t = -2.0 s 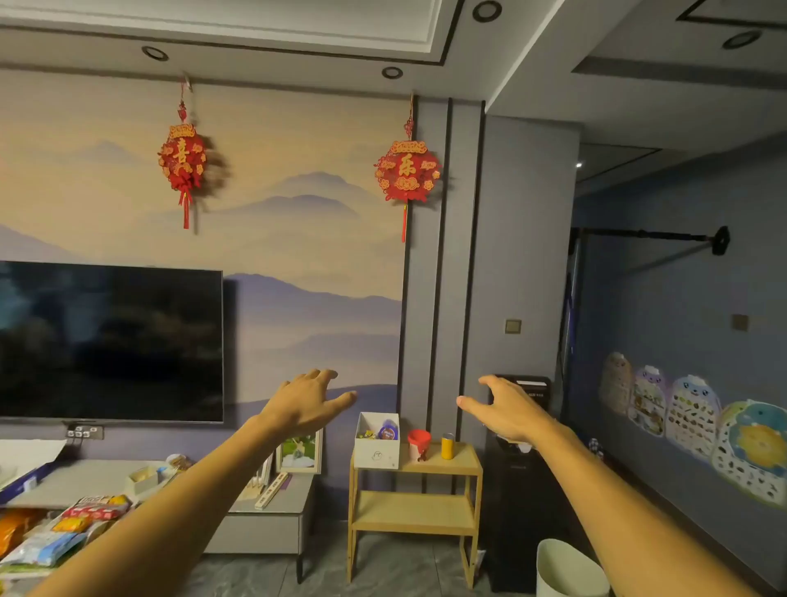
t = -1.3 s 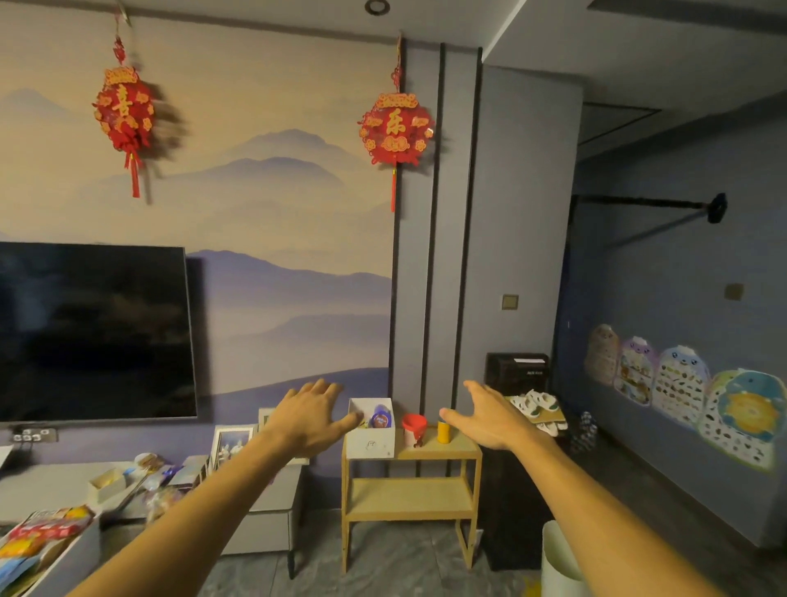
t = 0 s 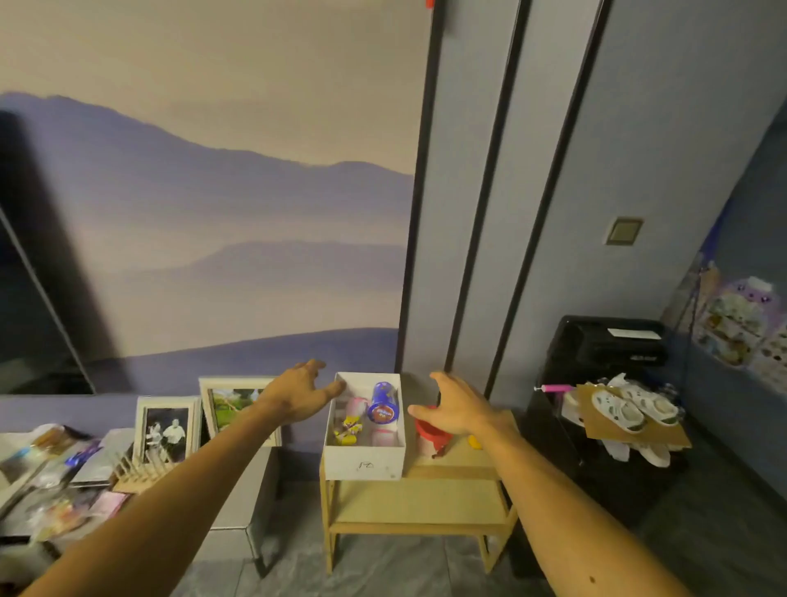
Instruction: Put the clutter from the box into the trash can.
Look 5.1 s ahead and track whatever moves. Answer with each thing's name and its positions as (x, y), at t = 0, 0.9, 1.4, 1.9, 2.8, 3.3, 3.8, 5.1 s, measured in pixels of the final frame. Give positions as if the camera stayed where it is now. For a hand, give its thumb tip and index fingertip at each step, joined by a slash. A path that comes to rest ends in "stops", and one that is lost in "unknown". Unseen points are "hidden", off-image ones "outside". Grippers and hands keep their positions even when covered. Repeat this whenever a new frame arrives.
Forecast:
blue snack cup: (382, 404) (382, 404) (378, 410) (375, 407) (511, 403) (705, 585) outside outside
small pink clear wrapper: (357, 406) (357, 406) (355, 404) (358, 384) (471, 371) (643, 496) (727, 577) hidden
left hand: (346, 380)/(325, 363) (364, 397)/(354, 390) (370, 400)/(349, 402) (360, 388)/(356, 382) (469, 372)/(466, 369) (635, 496)/(640, 491) (718, 575)/(720, 564) outside
right hand: (406, 407)/(430, 372) (383, 391)/(388, 384) (379, 424)/(372, 401) (376, 407)/(376, 386) (514, 383)/(525, 383) (732, 570)/(733, 571) outside outside

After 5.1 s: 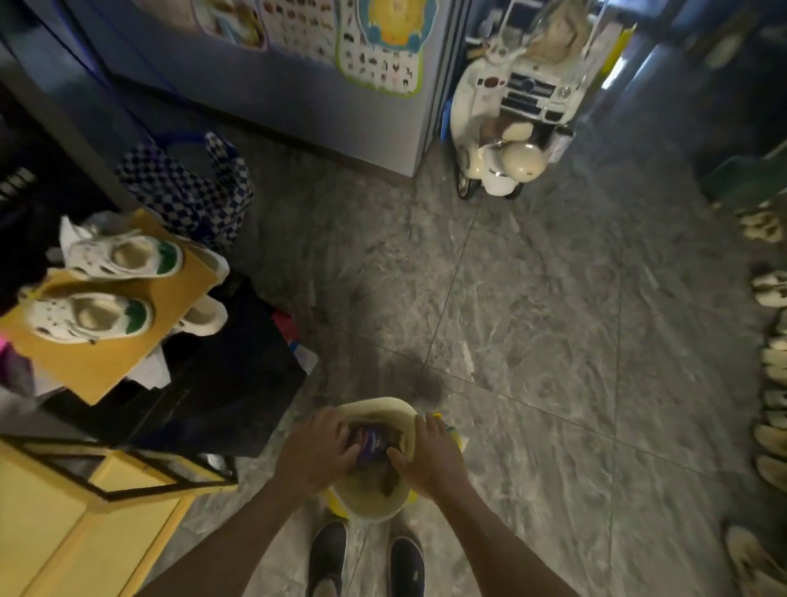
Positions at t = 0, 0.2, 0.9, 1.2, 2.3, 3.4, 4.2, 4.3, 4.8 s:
left hand: (360, 436)/(349, 427) (350, 416)/(324, 365) outside unknown
right hand: (388, 445)/(414, 418) (393, 412)/(440, 367) (160, 425)/(334, 203) unknown

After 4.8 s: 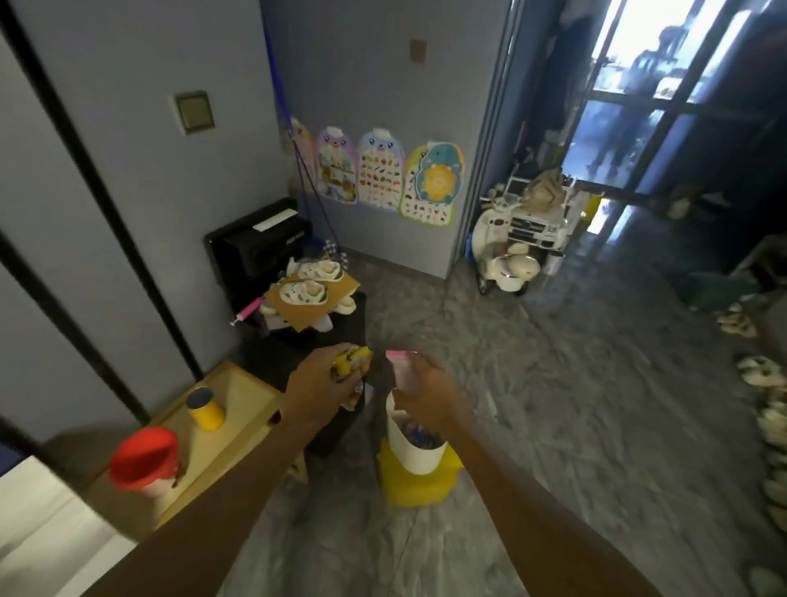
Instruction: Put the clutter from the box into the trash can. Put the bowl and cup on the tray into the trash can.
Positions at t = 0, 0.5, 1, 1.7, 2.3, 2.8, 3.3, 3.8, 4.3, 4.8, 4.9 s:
yellow candy wrappers: (352, 366) (412, 355) (411, 395) (410, 429) stops
pink-edged clear zip bag: (401, 368) (444, 377) (438, 417) (428, 449) stops
red bowl: (146, 459) (146, 459) (146, 459) (146, 459) (146, 459) (146, 459) (146, 459) (146, 459) (154, 455) (149, 437) (148, 421)
yellow cup: (205, 409) (205, 409) (205, 409) (205, 409) (205, 409) (205, 409) (205, 409) (205, 409) (204, 407) (202, 386) (202, 373)
left hand: (361, 371)/(349, 345) (423, 358)/(414, 341) (419, 388)/(415, 376) (435, 366)/(419, 349) (423, 215)/(392, 194) (245, 253)/(209, 236) (114, 345)/(64, 343) (178, 406)/(100, 436) (190, 437)/(99, 461) (188, 422)/(113, 444) (186, 414)/(111, 425)
right hand: (389, 393)/(407, 360) (434, 384)/(447, 370) (435, 407)/(442, 399) (443, 368)/(461, 354) (444, 216)/(460, 194) (286, 251)/(298, 214) (158, 332)/(163, 292) (194, 399)/(188, 379) (206, 413)/(194, 391) (204, 393)/(195, 373) (203, 382)/(196, 360)

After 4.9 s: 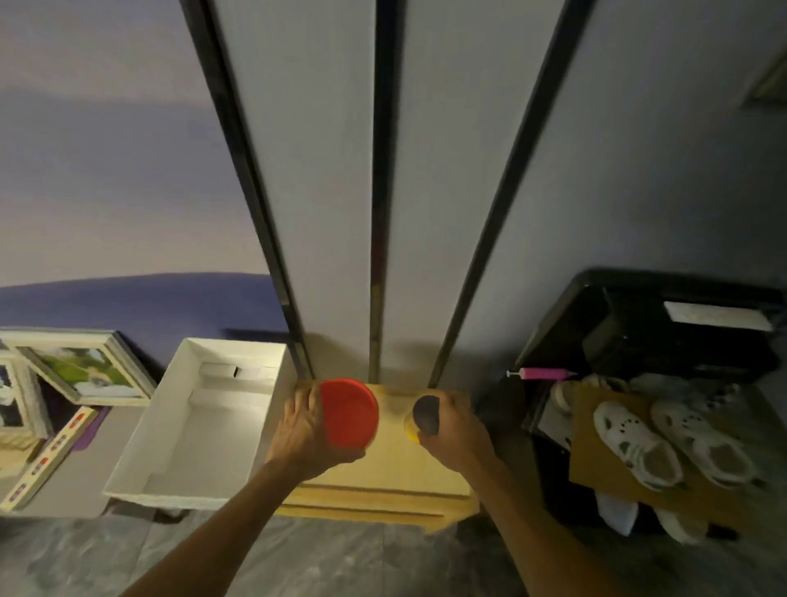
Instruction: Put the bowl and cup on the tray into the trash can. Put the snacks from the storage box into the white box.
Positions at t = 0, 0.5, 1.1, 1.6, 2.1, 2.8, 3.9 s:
red bowl: (347, 414) (479, 458) outside outside outside hidden hidden
yellow cup: (424, 417) (570, 523) outside outside outside hidden hidden
left hand: (367, 460)/(325, 386) (492, 546)/(472, 399) outside outside outside unknown
right hand: (416, 428)/(435, 392) (549, 523)/(608, 488) outside outside outside unknown

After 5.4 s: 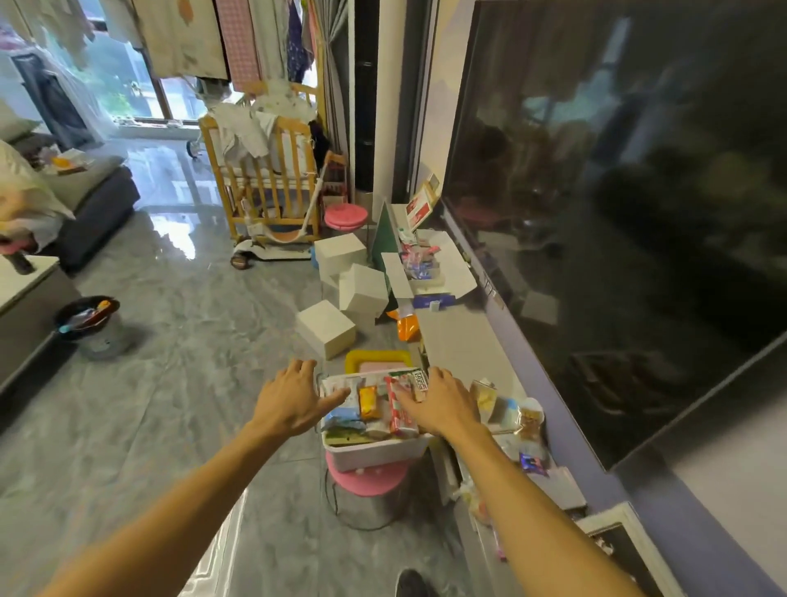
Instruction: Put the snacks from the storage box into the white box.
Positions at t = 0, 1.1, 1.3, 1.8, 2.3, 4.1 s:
white and blue snack bag: (341, 401) (344, 403) (342, 377) (379, 285) (528, 312) outside
small orange snack packet: (368, 401) (365, 398) (368, 379) (413, 290) (602, 378) hidden
left hand: (354, 385)/(315, 360) (335, 400)/(329, 403) (334, 375)/(332, 374) (366, 292)/(362, 292) (510, 315)/(507, 310) outside
right hand: (396, 385)/(430, 370) (367, 411)/(370, 385) (370, 394)/(370, 369) (409, 307)/(427, 284) (583, 394)/(651, 369) unknown

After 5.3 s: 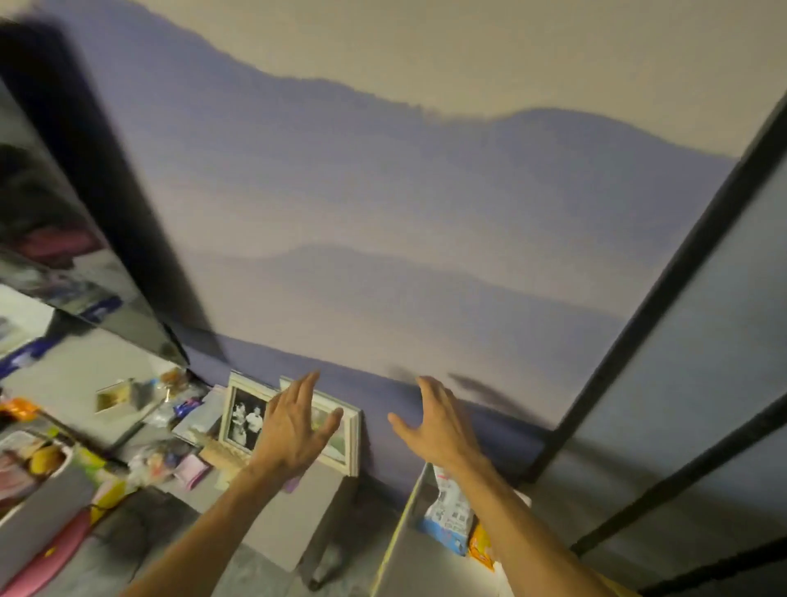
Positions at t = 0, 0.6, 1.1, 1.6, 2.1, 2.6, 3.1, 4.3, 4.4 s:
white and yellow snack packet: outside outside outside outside outside outside outside (96, 425) (143, 463)
long red and white snack packet: (12, 478) (12, 478) (12, 478) (12, 478) (12, 478) (1, 481) outside (193, 472) (236, 531)
left hand: (340, 404)/(317, 369) outside outside outside outside outside outside (61, 439)/(78, 382) (107, 477)/(126, 415)
right hand: (392, 413)/(423, 377) outside outside outside outside outside outside (112, 480)/(173, 459) (154, 539)/(225, 529)

